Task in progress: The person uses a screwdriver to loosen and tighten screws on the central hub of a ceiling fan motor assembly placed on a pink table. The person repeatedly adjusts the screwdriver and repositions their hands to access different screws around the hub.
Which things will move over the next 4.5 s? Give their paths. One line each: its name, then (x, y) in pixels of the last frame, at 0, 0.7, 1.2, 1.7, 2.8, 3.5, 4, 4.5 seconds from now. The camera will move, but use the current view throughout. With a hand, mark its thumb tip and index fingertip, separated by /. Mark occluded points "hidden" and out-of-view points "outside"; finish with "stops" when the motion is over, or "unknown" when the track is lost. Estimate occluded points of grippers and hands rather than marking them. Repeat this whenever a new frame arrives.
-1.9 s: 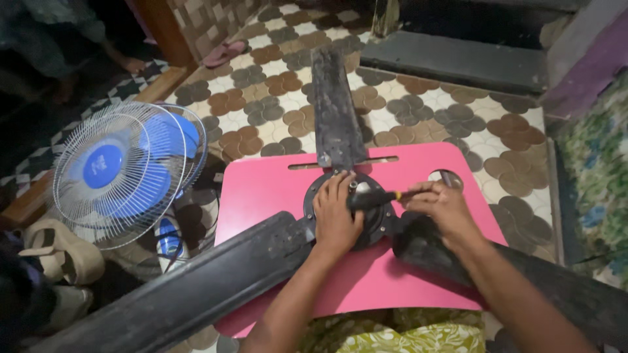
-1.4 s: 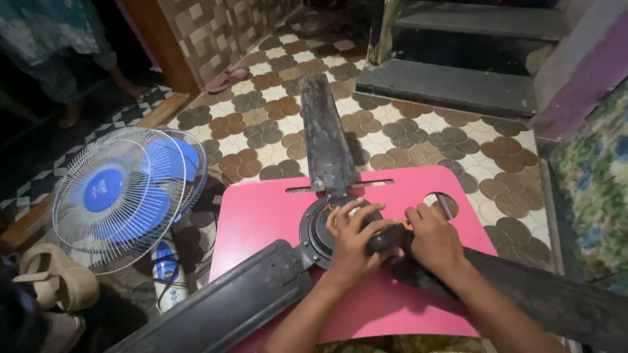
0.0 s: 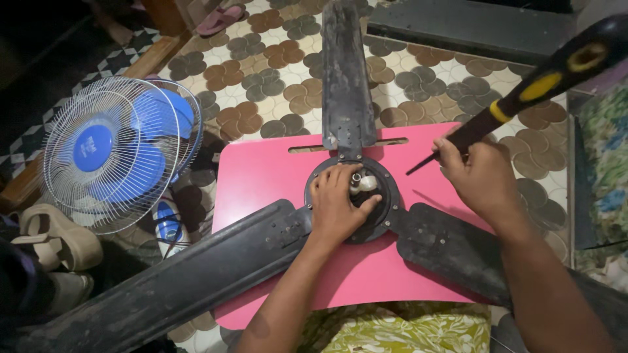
black and yellow screwdriver: (498, 113) (493, 131) (481, 131) (457, 142) (455, 142) (470, 74) (509, 81) (522, 74)
left hand: (378, 200)/(359, 167) (370, 194)/(357, 168) (369, 192)/(357, 168) (370, 192)/(357, 167) (532, 81)/(581, 3) (536, 50)/(524, 63) (576, 65)/(547, 52) (592, 67)/(571, 59)
right hand: (439, 142)/(447, 148) (429, 170)/(437, 170) (424, 172)/(438, 179) (415, 176)/(419, 168) (419, 180)/(426, 181) (422, 182)/(423, 182) (425, 190)/(420, 171) (417, 181)/(426, 185)

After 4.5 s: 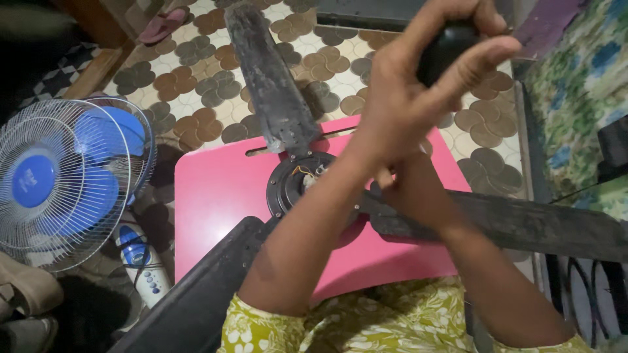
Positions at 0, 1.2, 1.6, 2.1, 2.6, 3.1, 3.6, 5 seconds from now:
black and yellow screwdriver: (447, 57) (457, 49) (388, 110) (444, 104) (459, 136) (430, 127) (414, 98) (385, 109)
black three-blade ceiling fan: (314, 191) (314, 191) (322, 214) (318, 210) (317, 206) (317, 207) (313, 209) (308, 189)
left hand: (496, 48)/(480, 40) (499, 48)/(480, 12) (379, 195)/(349, 129) (328, 189)/(329, 151) (328, 184)/(330, 164) (334, 184)/(337, 165) (332, 190)/(298, 157) (358, 221)/(323, 165)
right hand: (373, 172)/(382, 174) (376, 174)/(380, 148) (366, 166)/(373, 162) (397, 112)/(399, 107) (424, 102)/(436, 138) (400, 106)/(411, 131) (375, 86)/(387, 104) (373, 128)/(389, 144)

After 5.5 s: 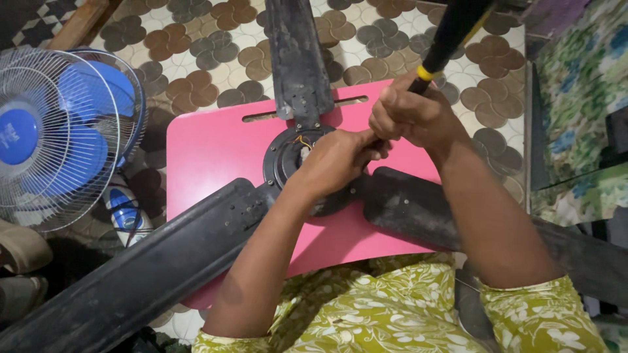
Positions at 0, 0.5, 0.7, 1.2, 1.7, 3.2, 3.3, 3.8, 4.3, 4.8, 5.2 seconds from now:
black and yellow screwdriver: (425, 74) (442, 69) (439, 66) (404, 75) (416, 67) (401, 56) (402, 55) (407, 58) (420, 74) (412, 81) (398, 82)
left hand: (373, 155)/(380, 146) (380, 159)/(383, 157) (380, 160)/(381, 157) (377, 156)/(378, 151) (377, 157)/(380, 149) (381, 149)/(383, 141) (382, 150)/(384, 139) (384, 148)/(387, 141) (384, 157)/(380, 146) (382, 159)/(390, 148) (382, 163)/(387, 146)
right hand: (392, 94)/(415, 118) (428, 73)/(461, 52) (419, 77)/(444, 61) (419, 78)/(453, 3) (399, 72)/(431, 49) (396, 63)/(397, 18) (400, 63)/(399, 17) (408, 69)/(407, 25) (419, 103)/(419, 64) (414, 95)/(407, 27) (399, 100)/(394, 58)

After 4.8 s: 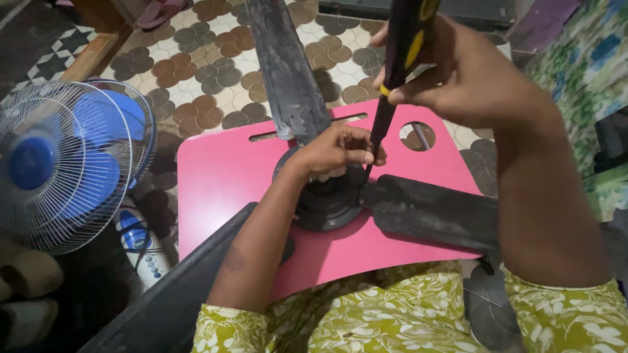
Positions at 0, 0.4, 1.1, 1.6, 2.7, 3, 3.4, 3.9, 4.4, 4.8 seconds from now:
black and yellow screwdriver: (391, 90) (380, 92) (396, 83) (387, 84) (405, 95) (279, 200) (266, 208) (270, 211) (271, 210) (287, 171)
left hand: (373, 164)/(380, 154) (374, 169)/(378, 152) (375, 165)/(382, 154) (372, 166)/(373, 149) (348, 184)/(337, 153) (291, 197)/(313, 192) (272, 204)/(291, 209) (276, 208)/(295, 215) (280, 207)/(300, 203) (295, 168)/(307, 150)
right hand: (391, 100)/(379, 43) (379, 105)/(372, 70) (376, 105)/(378, 81) (370, 138)/(370, 124) (409, 136)/(410, 125) (326, 230)/(314, 200) (367, 194)/(368, 182) (358, 194)/(367, 187) (359, 196)/(367, 188) (360, 200)/(362, 192)

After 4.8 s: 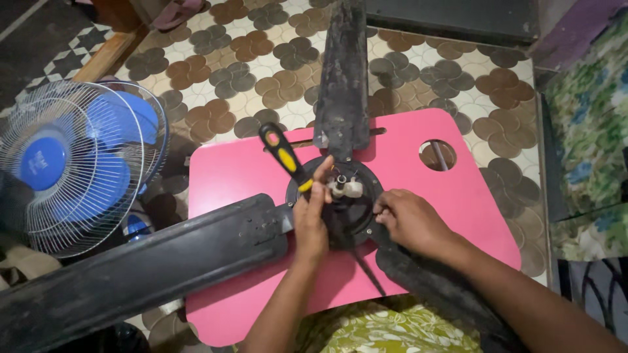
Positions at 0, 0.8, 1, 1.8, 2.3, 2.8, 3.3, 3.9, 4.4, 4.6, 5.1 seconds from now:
black and yellow screwdriver: (306, 185) (308, 178) (307, 176) (302, 177) (303, 177) (302, 177) (303, 177) (295, 175) (261, 148) (261, 138) (337, 119)
black three-blade ceiling fan: (337, 201) (332, 208) (331, 205) (328, 204) (329, 205) (329, 204) (330, 204) (328, 199) (298, 177) (293, 172) (292, 173)
left hand: (315, 184)/(327, 165) (342, 180)/(331, 190) (341, 180)/(331, 189) (335, 178)/(326, 189) (336, 179)/(327, 188) (336, 177)/(326, 187) (338, 177)/(326, 188) (330, 174)/(319, 182) (292, 142)/(286, 154) (290, 131)/(284, 138) (339, 139)/(338, 126)
right hand: (377, 217)/(380, 209) (373, 224)/(377, 216) (374, 230)/(376, 214) (369, 230)/(383, 217) (371, 225)/(376, 215) (403, 196)/(408, 189) (389, 258)/(388, 221) (392, 262)/(378, 213) (363, 214)/(349, 178) (362, 213)/(347, 176) (342, 166)/(337, 161)

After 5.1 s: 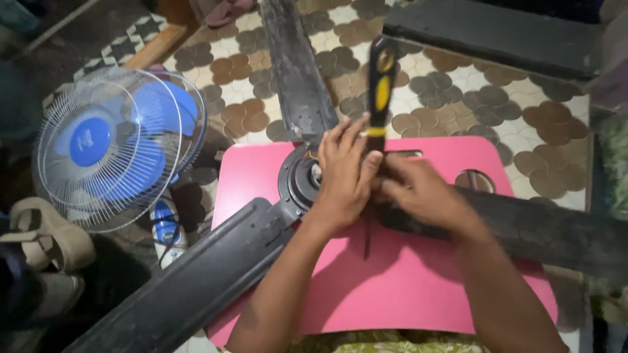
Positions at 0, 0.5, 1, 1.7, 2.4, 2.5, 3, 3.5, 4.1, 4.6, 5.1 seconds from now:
black and yellow screwdriver: (376, 132) (454, 88) (446, 89) (426, 89) (418, 131) (426, 113) (431, 88) (418, 121) (389, 123) (408, 114) (469, 86)
left hand: (376, 153)/(376, 139) (359, 194)/(353, 185) (366, 202)/(357, 185) (367, 201)/(355, 181) (362, 198)/(356, 184) (362, 197)/(356, 183) (362, 200)/(356, 184) (379, 202)/(374, 193) (370, 199)/(373, 186) (374, 199)/(371, 188) (354, 194)/(372, 169)
right hand: (375, 181)/(371, 175) (419, 138)/(426, 134) (410, 136)/(419, 133) (394, 137)/(410, 134) (383, 176)/(384, 161) (388, 164)/(393, 153) (397, 160)/(398, 150) (387, 179)/(392, 167) (365, 151)/(390, 143) (380, 163)/(381, 170) (408, 143)/(413, 144)

